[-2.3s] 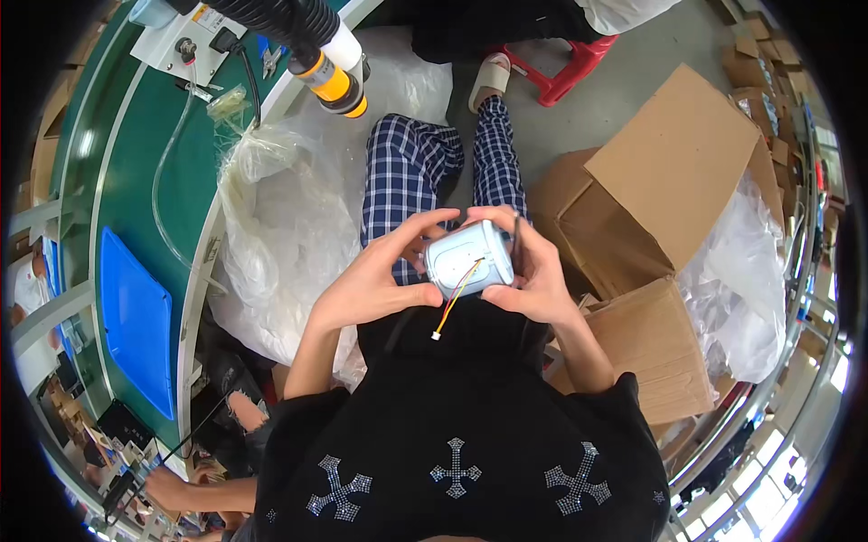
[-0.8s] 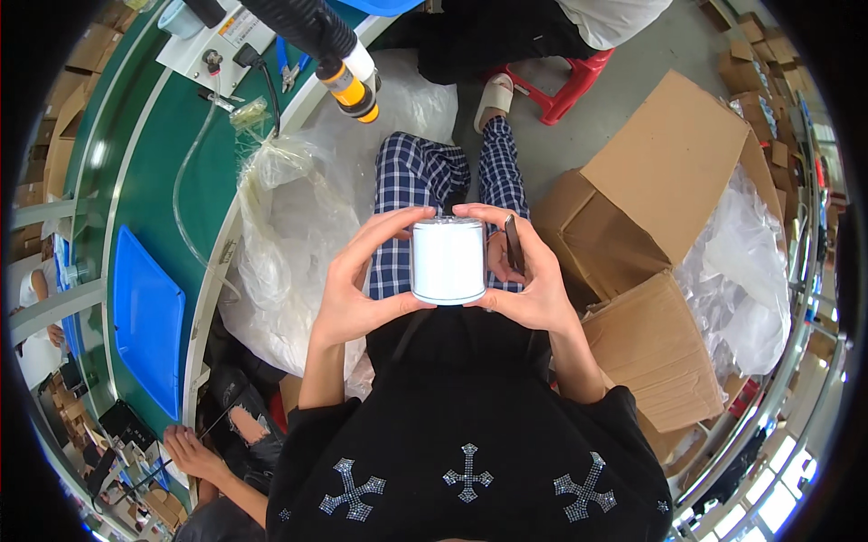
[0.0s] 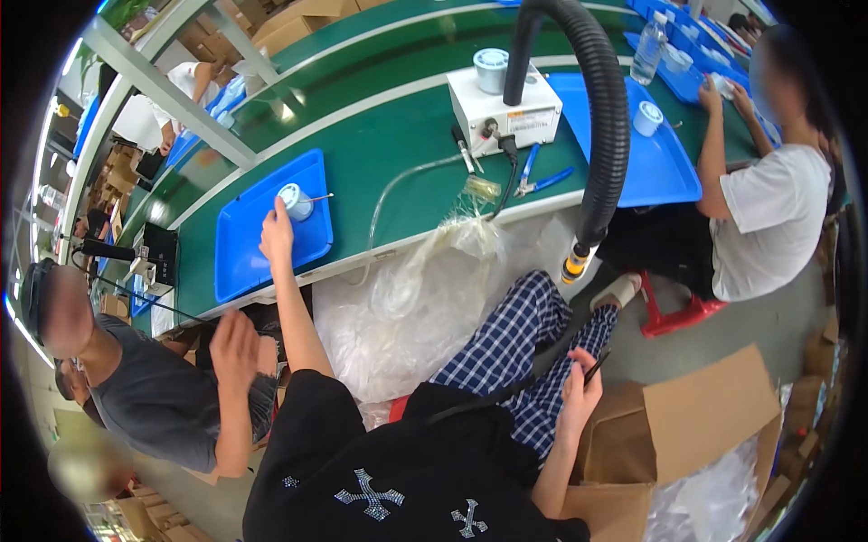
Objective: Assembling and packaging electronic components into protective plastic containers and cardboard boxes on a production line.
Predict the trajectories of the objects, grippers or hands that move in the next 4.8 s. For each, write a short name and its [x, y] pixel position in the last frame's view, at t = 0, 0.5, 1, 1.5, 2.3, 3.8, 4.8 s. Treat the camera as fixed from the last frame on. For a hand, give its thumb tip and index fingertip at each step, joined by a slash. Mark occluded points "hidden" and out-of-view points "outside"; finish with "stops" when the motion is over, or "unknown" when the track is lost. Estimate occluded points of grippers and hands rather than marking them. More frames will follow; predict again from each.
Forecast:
light blue cylindrical component with clear cover: [294, 203] [312, 210] hidden hidden hidden hidden hidden
black tweezers: [595, 367] [613, 401] outside [666, 492] outside [608, 392] hidden
white packing sheet: [719, 499] [719, 499] [720, 509] [696, 505] [699, 493] stops
clear plastic cover: hidden hidden hidden hidden hidden [590, 364] [550, 299]
left hand: [284, 199]/[281, 211] [534, 322]/[512, 336] [570, 398]/[548, 399] [570, 359]/[544, 365] [565, 374]/[540, 375] [596, 385]/[613, 339] [540, 278]/[560, 288]
right hand: [576, 364]/[577, 351] [611, 396]/[616, 383] outside [665, 501]/[684, 490] outside [600, 384]/[615, 363] [554, 201]/[552, 189]

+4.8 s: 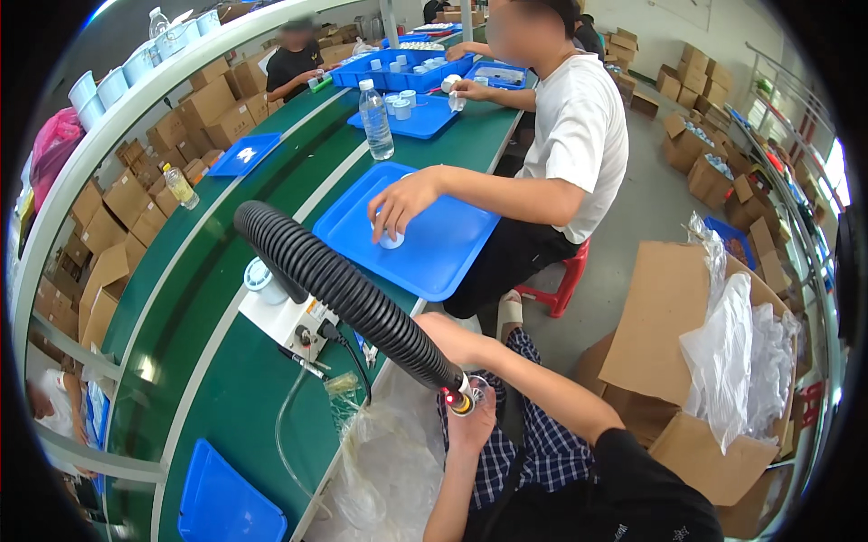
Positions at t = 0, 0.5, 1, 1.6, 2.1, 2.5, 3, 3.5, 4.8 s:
clear plastic cover: [471, 396] [484, 390] [455, 408] [417, 429] [409, 450] [419, 462] [458, 372] [364, 444] [514, 437]
light blue cylindrical component with wire: [391, 237] [391, 237] [393, 227] [459, 332] [470, 376] [489, 379] [535, 371] [457, 386] [540, 432]
left hand: [449, 389]/[469, 381] [462, 382]/[482, 372] [443, 392]/[465, 373] [382, 433]/[412, 413] [380, 460]/[402, 428] [391, 464]/[421, 439] [433, 366]/[472, 366] [333, 447]/[369, 420] [517, 458]/[505, 420]
right hand: [403, 344]/[393, 332] [397, 331]/[375, 316] [395, 250]/[384, 228] [459, 350]/[474, 309] [487, 369]/[461, 374] [468, 363]/[450, 386] [550, 362]/[524, 367] [465, 375]/[433, 385] [549, 409]/[526, 388]

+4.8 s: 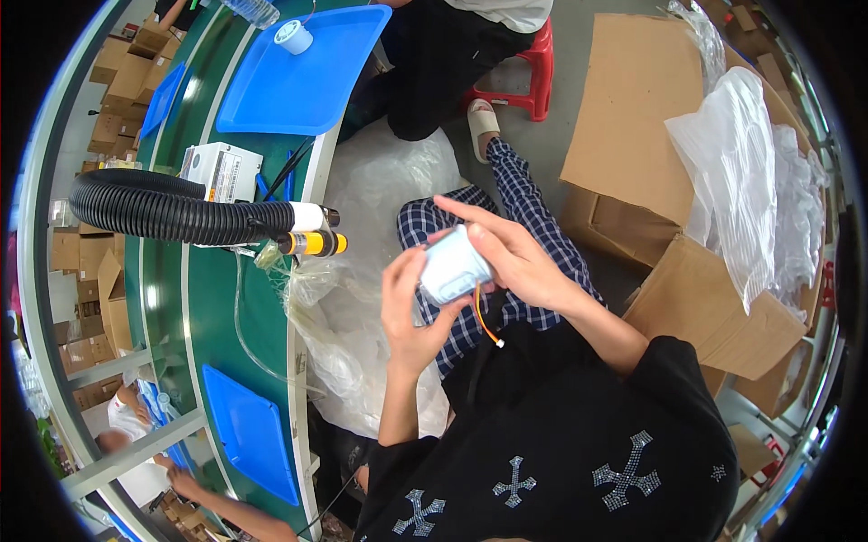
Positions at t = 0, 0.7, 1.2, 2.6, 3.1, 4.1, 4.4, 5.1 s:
white packing sheet: [730, 176] [730, 176] [730, 176] [730, 176] [730, 176] [730, 176] [730, 176] [707, 173]
clear plastic cover: [445, 271] [443, 277] [458, 271] [495, 313] [478, 322] [251, 423] hidden hidden
light blue cylindrical component with wire: [456, 264] [450, 275] [462, 270] [497, 318] [481, 326] [251, 422] hidden hidden
left hand: [463, 297]/[420, 252] [467, 311]/[400, 247] [469, 316]/[410, 249] [488, 345]/[440, 266] [480, 352]/[445, 282] [243, 432]/[250, 435] [270, 361]/[269, 357] [494, 258]/[490, 228]
right hand: [471, 229]/[441, 205] [491, 306]/[457, 224] [496, 294]/[470, 230] [506, 368]/[487, 266] [511, 351]/[480, 271] [498, 261]/[481, 222] [547, 231]/[533, 202] [676, 249]/[685, 218]

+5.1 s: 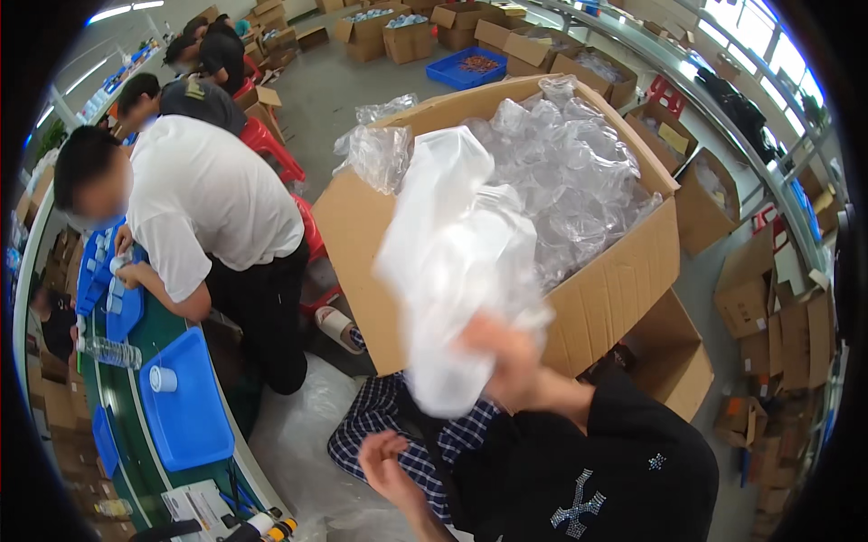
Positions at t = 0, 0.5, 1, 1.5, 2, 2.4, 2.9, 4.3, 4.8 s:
white packing sheet: [454, 271] [404, 497] [402, 464] [400, 508] [384, 504] [383, 510] [367, 519] [376, 507] [359, 532]
small clear plastic bag: [377, 156] [377, 156] [330, 357] hidden hidden hidden hidden hidden hidden
left hand: [389, 452]/[372, 434] [381, 519]/[372, 516] [402, 504]/[366, 493] [381, 528]/[375, 532] [372, 505]/[364, 509] [413, 504]/[402, 506] [403, 517]/[385, 514] [430, 497]/[409, 491] [406, 480]/[403, 480]
right hand: [476, 354]/[451, 343] [390, 442]/[362, 431] [351, 358]/[349, 358] [367, 494]/[351, 482] [366, 475]/[366, 477] [399, 513]/[394, 492] [408, 491]/[415, 481] [417, 481]/[413, 472] [463, 458]/[447, 458]

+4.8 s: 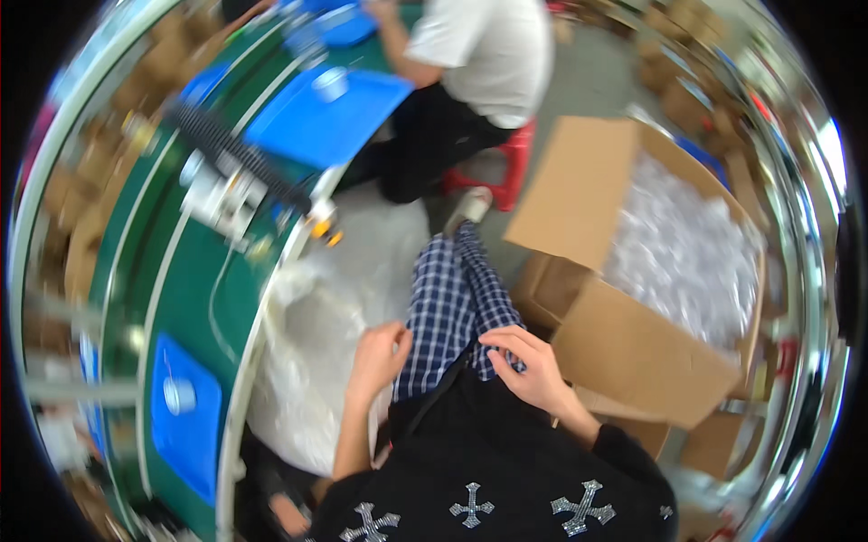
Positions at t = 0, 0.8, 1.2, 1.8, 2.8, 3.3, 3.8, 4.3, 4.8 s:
clear plastic cover: hidden hidden hidden hidden [459, 300] [452, 314] [442, 320] [469, 319] [470, 321]
small clear plastic bag: hidden hidden hidden hidden [462, 294] [423, 347] [335, 336] hidden hidden
left hand: [409, 336]/[405, 334] [449, 383]/[445, 363] [472, 379]/[468, 356] [475, 355]/[470, 335] [428, 281]/[473, 277] [433, 296]/[461, 296] [186, 433]/[177, 413] [455, 301]/[467, 301] [452, 310]/[475, 313]
right hand: [492, 353]/[486, 340] [684, 228]/[694, 212] [694, 221]/[708, 204] [703, 208]/[701, 214] [466, 291]/[464, 279] [442, 377]/[450, 366] [340, 356]/[342, 356] [348, 354]/[342, 353] [351, 116]/[340, 104]

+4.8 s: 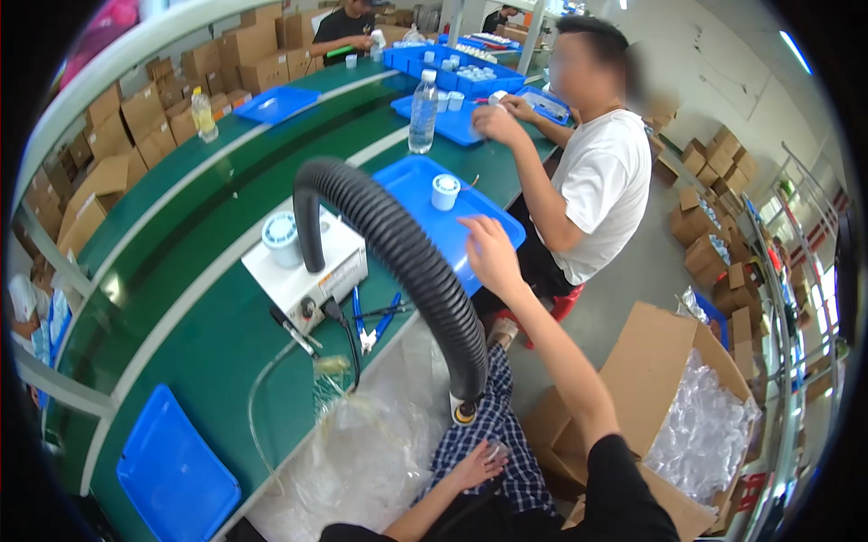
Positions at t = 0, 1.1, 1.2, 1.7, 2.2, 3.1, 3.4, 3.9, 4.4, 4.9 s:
light blue cylindrical component with wire: [445, 191] [449, 406] [457, 399] [447, 377] [461, 387] [562, 410] [549, 431] [534, 443] [532, 442] [535, 450]
clear plastic cover: [495, 454] hidden hidden hidden hidden [503, 428] [517, 433] [518, 442] [516, 439] [525, 449]
left hand: [482, 440]/[501, 447] [473, 443]/[489, 444] [473, 442]/[488, 442] [485, 458]/[488, 448] [463, 450]/[480, 449] [495, 436]/[492, 403] [515, 453]/[507, 407] [513, 467]/[529, 424] [513, 453]/[513, 417] [524, 453]/[518, 425]
right hand: [470, 240]/[465, 222] [451, 426]/[461, 396] [453, 422]/[466, 393] [466, 378]/[429, 382] [450, 376]/[432, 394] [571, 421]/[558, 415] [563, 431]/[549, 428] [554, 429]/[527, 428] [544, 440]/[530, 423] [533, 477]/[543, 425]

